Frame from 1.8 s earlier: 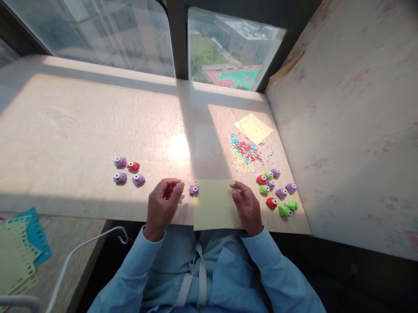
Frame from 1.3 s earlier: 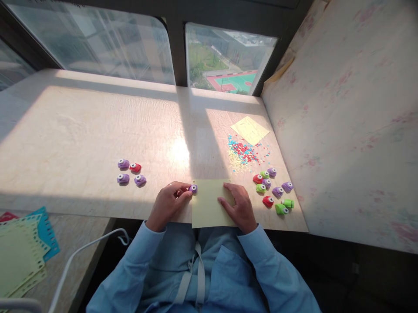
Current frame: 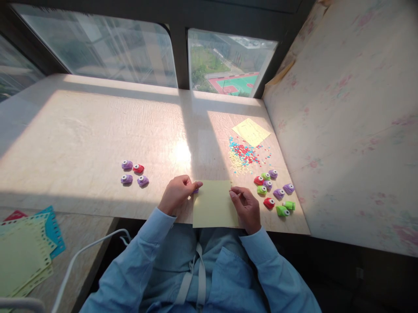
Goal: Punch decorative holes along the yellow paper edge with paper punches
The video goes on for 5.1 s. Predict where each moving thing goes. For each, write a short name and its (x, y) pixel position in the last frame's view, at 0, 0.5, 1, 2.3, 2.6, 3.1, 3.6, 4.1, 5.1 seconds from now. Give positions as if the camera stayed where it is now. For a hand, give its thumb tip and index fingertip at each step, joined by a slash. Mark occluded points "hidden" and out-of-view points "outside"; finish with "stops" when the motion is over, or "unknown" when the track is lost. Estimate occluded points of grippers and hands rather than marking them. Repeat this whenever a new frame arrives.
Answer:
purple paper punch: (195, 190) hidden hidden (164, 188) (159, 188) (148, 188) stops
left hand: (201, 183)/(188, 189) (198, 182)/(193, 184) (198, 180)/(194, 184) (158, 182)/(164, 184) (164, 185)/(161, 184) (170, 186)/(169, 184) (173, 183)/(172, 186) (219, 176)/(212, 178) (206, 169)/(209, 168)
right hand: (233, 193)/(231, 191) (230, 193)/(228, 193) (228, 195)/(225, 192) (229, 196)/(225, 191) (230, 196)/(226, 192) (229, 196)/(226, 192) (233, 195)/(230, 193) (241, 194)/(237, 192) (243, 202)/(240, 200)

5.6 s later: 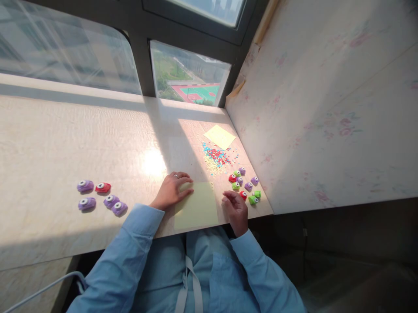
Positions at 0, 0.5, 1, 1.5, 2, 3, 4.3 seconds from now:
green paper punch: (236, 187) (234, 190) (220, 192) (215, 186) (214, 185) (213, 188) (211, 191)
left hand: (193, 189)/(193, 184) (195, 190)/(192, 185) (212, 202)/(210, 186) (210, 202)/(208, 187) (210, 202)/(208, 187) (210, 202)/(207, 188) (207, 197)/(208, 189)
right hand: (227, 198)/(225, 194) (236, 193)/(232, 186) (223, 193)/(217, 189) (218, 187)/(214, 183) (217, 187)/(213, 181) (215, 189)/(211, 183) (215, 194)/(212, 191)

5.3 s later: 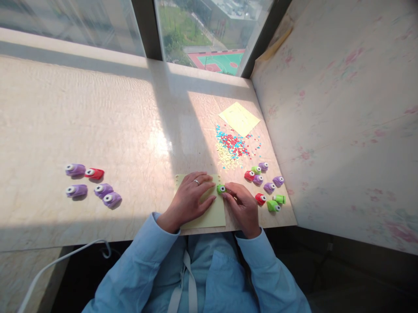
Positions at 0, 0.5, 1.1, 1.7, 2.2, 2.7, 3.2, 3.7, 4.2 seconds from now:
green paper punch: (221, 189) (221, 189) (221, 190) (221, 188) (221, 187) (228, 181) (235, 180) (241, 186) (220, 197)
left hand: (214, 196)/(216, 187) (213, 195)/(216, 187) (213, 196)/(211, 195) (213, 195)/(212, 195) (213, 195)/(212, 193) (213, 194)/(212, 192) (211, 193)/(211, 192) (215, 193)/(216, 192) (228, 228)/(218, 200)
right hand: (225, 192)/(223, 188) (234, 186)/(236, 191) (219, 185)/(232, 187) (220, 185)/(225, 183) (222, 183)/(227, 186) (227, 185)/(227, 183) (237, 171)/(237, 176) (244, 188)/(239, 188) (216, 206)/(217, 200)

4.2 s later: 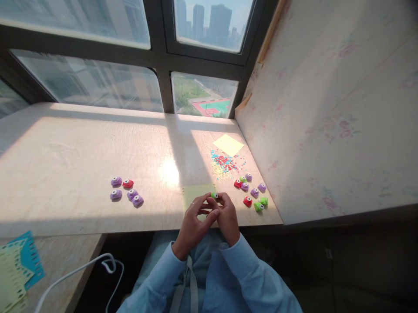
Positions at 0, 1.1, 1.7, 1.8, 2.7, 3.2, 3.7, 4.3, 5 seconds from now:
green paper punch: (214, 196) (176, 198) (177, 198) (176, 198) (177, 198) (178, 197) (178, 199) (179, 206) (180, 203)
left hand: (217, 209)/(211, 195) (179, 200)/(178, 194) (178, 200)/(178, 193) (177, 200)/(178, 193) (174, 201)/(178, 193) (177, 200)/(178, 193) (178, 200)/(177, 193) (179, 205)/(179, 201) (179, 203)/(179, 200)
right hand: (210, 198)/(212, 198) (216, 199)/(218, 192) (211, 196)/(210, 194) (211, 198)/(210, 198) (216, 196)/(212, 197) (215, 197)/(212, 197) (214, 195)/(215, 187) (200, 211)/(198, 201) (201, 210)/(198, 200)

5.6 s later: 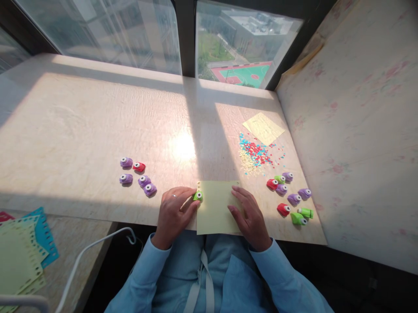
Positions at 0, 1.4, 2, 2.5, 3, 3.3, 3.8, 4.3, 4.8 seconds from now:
green paper punch: (197, 197) (200, 197) (199, 197) (196, 199) (188, 195) (185, 189) (162, 205) (136, 189) (132, 190)
left hand: (197, 200)/(197, 194) (208, 192)/(186, 200) (204, 191)/(191, 199) (199, 188)/(190, 207) (193, 194)/(181, 192) (190, 193)/(185, 187) (166, 208)/(161, 199) (142, 189)/(134, 184) (182, 201)/(182, 196)
right hand: (231, 206)/(229, 191) (240, 203)/(236, 194) (236, 204)/(233, 196) (226, 208)/(227, 196) (229, 208)/(227, 197) stops

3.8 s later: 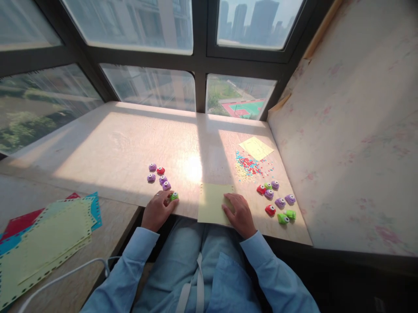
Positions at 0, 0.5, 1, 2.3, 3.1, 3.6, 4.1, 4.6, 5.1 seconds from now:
green paper punch: (174, 197) (157, 186) stops
left hand: (177, 199)/(174, 193) (161, 186)/(156, 182) (188, 196)/(188, 194) (194, 193)/(194, 195) (206, 187)/(205, 188) (213, 191)/(217, 196) (223, 200)/(226, 203) (214, 201)/(214, 198) (214, 201)/(213, 200)
right hand: (225, 204)/(223, 196) (225, 203)/(223, 196) (225, 203)/(224, 196) (232, 201)/(229, 197) (225, 209)/(223, 205) (218, 204)/(218, 197) (229, 201)/(226, 203) (254, 175)/(255, 186) (283, 203)/(281, 202)

